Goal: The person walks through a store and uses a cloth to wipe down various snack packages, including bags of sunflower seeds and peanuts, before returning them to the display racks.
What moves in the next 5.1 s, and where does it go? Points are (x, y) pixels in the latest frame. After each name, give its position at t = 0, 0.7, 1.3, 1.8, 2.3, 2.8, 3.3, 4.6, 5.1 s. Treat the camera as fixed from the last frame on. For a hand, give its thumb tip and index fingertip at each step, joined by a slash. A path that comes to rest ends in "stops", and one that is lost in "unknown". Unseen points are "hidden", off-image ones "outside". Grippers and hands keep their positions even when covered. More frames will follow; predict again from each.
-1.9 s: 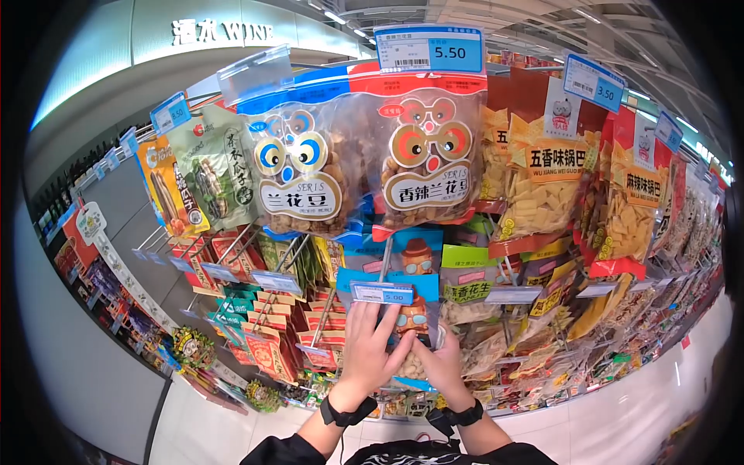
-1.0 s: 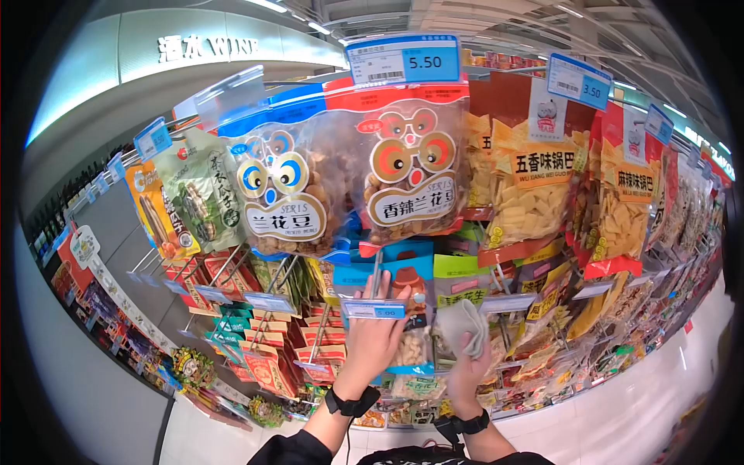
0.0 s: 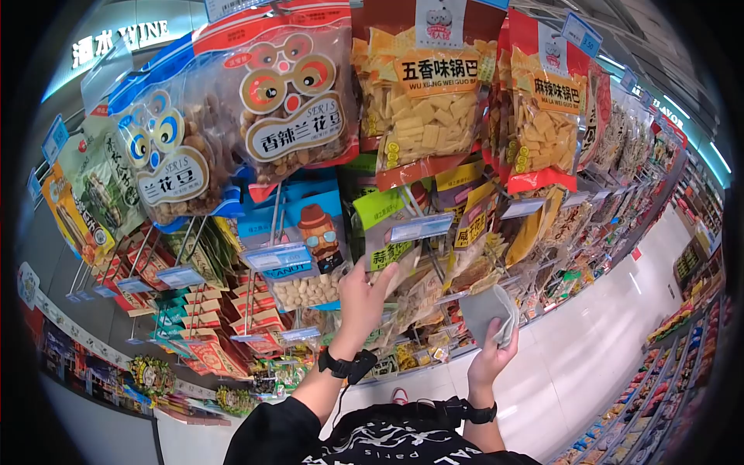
grey cleaning cloth: (489, 315) (408, 336) (347, 393) (379, 423) outside outside outside outside outside
green peanut bag: (393, 238) (364, 321) (365, 377) (351, 422) (404, 448) (441, 448) (410, 462) (412, 443) (451, 428)
left hand: (393, 267)/(383, 259) (360, 349)/(358, 339) (348, 408)/(351, 399) (338, 449)/(346, 444) outside outside outside outside/(422, 462) outside/(446, 451)
right hand: (495, 321)/(499, 310) (422, 354)/(415, 326) (354, 412)/(339, 386) (383, 437)/(367, 422) outside outside outside outside outside

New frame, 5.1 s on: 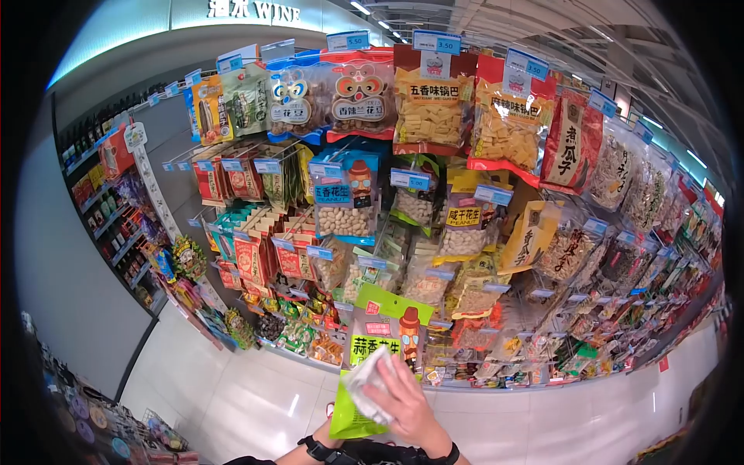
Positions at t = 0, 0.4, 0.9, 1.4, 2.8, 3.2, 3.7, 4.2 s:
grey cleaning cloth: (370, 384) (410, 359) (442, 321) (474, 268) (454, 232) (450, 239) (468, 253) (505, 278)
green peanut bag: (381, 358) (378, 353) (418, 292) (434, 253) (420, 220) (414, 210) (408, 197) (408, 197)
left hand: (354, 392)/(369, 384) (362, 383)/(367, 369) (427, 325)/(404, 280) (410, 233)/(408, 219) (430, 211)/(428, 187) (428, 207)/(426, 179) (444, 214)/(442, 208) (463, 228)/(457, 218)
right hand: (384, 403)/(369, 383) (409, 382)/(404, 360) (431, 328)/(436, 304) (456, 266)/(467, 258) (440, 233)/(449, 227) (452, 240)/(456, 235) (472, 255)/(476, 250) (508, 280)/(508, 277)

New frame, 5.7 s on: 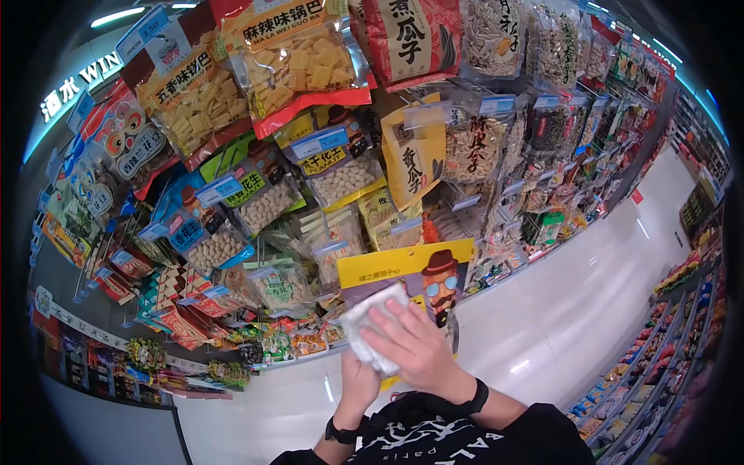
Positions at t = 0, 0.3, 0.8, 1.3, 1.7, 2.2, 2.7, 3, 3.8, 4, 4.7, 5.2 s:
grey cleaning cloth: (372, 329) (370, 346) (428, 309) (351, 363) (382, 345) (372, 364) (402, 327) (388, 330) (389, 328) (391, 318) (438, 228) (398, 195)
yellow peanut bag: (409, 302) (337, 289) (357, 301) (306, 325) (330, 332) (346, 341) (380, 352) (379, 348) (356, 331) (351, 315) (390, 225) (366, 187)
left hand: (371, 340)/(377, 330) (304, 326)/(316, 312) (319, 323)/(321, 308) (347, 345)/(345, 324) (351, 361)/(372, 345) (358, 365)/(381, 353) (373, 357)/(400, 348) (367, 345)/(388, 337) (360, 330)/(338, 308) (358, 319)/(327, 300) (381, 212)/(347, 183) (368, 178)/(327, 151)
right hand: (391, 348)/(371, 327) (390, 361)/(365, 353) (408, 319)/(406, 293) (360, 388)/(338, 359) (385, 366)/(373, 338) (379, 393)/(362, 374) (400, 346)/(404, 304) (385, 354)/(387, 310) (387, 354)/(381, 317) (388, 343)/(381, 309) (409, 230)/(409, 212) (376, 202)/(374, 184)

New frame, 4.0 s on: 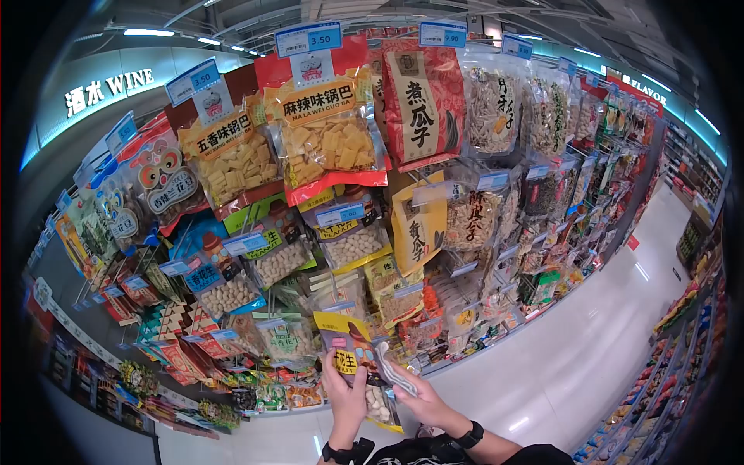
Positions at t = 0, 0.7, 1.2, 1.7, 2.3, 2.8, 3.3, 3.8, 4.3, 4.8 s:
grey cleaning cloth: (394, 370) (438, 293) (404, 263) (403, 255) (403, 256) (395, 256) (398, 255) (417, 264) (505, 320) (598, 380)
yellow peanut bag: (358, 366) (394, 291) (371, 260) (369, 253) (363, 257) (357, 256) (360, 256) (346, 247) stops
left hand: (363, 370)/(335, 352) (389, 278)/(361, 251) (379, 248)/(346, 222) (383, 242)/(363, 212) (374, 238)/(351, 214) (367, 236)/(344, 217) (368, 238)/(350, 219) (358, 229)/(348, 217) (423, 239)/(404, 224) (410, 247)/(403, 237)
right hand: (391, 390)/(386, 362) (413, 294)/(413, 278) (385, 268)/(383, 253) (384, 260)/(381, 242) (379, 259)/(379, 243) (372, 257)/(374, 240) (374, 256)/(375, 241) (422, 269)/(424, 253) (508, 324)/(512, 314) (603, 385)/(606, 388)

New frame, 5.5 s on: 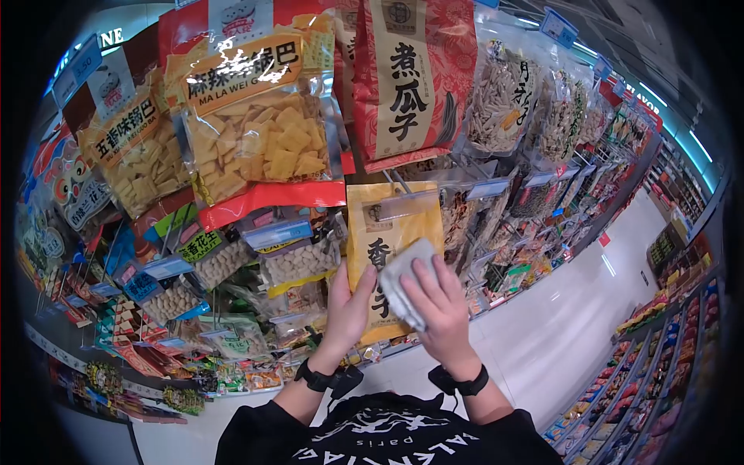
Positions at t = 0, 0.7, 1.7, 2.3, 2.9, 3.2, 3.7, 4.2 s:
grey cleaning cloth: (408, 281) (478, 298) (451, 334) (379, 380) (392, 346) (403, 345) (379, 360) (433, 317)
yellow sunflower seed bag: (393, 258) (455, 299) (391, 316) (338, 332) (357, 353) (367, 360) (352, 347) (391, 344)
left hand: (372, 268)/(372, 259) (434, 321)/(427, 304) (366, 324)/(367, 310) (354, 348)/(369, 336) (355, 342)/(368, 332) (362, 330)/(379, 323) (358, 342)/(372, 333) (361, 324)/(374, 323)
right hand: (413, 309)/(408, 282) (466, 317)/(477, 290) (437, 343)/(435, 322) (390, 395)/(376, 384) (388, 369)/(390, 331) (397, 370)/(401, 335) (375, 386)/(369, 367) (419, 336)/(423, 295)

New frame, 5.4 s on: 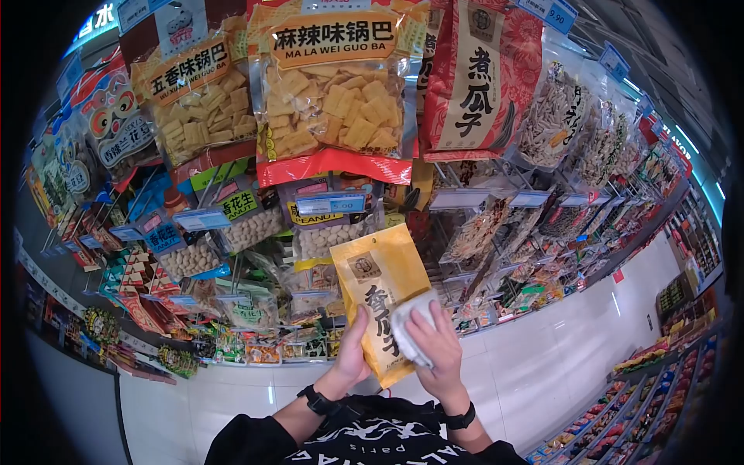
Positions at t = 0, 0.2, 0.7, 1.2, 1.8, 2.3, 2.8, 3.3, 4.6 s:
grey cleaning cloth: (414, 327) (387, 346) (440, 316) (464, 320) (494, 292) (491, 271) (489, 265) (487, 259) (497, 251)
yellow sunflower seed bag: (384, 302) (374, 289) (412, 324) (413, 304) (456, 267) (453, 243) (451, 240) (447, 228) hidden
left hand: (364, 308)/(387, 301) (343, 301)/(375, 291) (393, 329)/(396, 315) (387, 312)/(393, 299) (448, 262)/(427, 218) (466, 263)/(454, 219) (470, 261)/(467, 226) (466, 245)/(470, 217) (462, 228)/(452, 194)
right hand: (417, 346)/(411, 320) (400, 373)/(379, 354) (431, 334)/(437, 303) (448, 329)/(461, 304) (462, 303)/(475, 271) (462, 286)/(472, 249) (458, 286)/(470, 250) (455, 272)/(468, 241) (494, 250)/(501, 239)

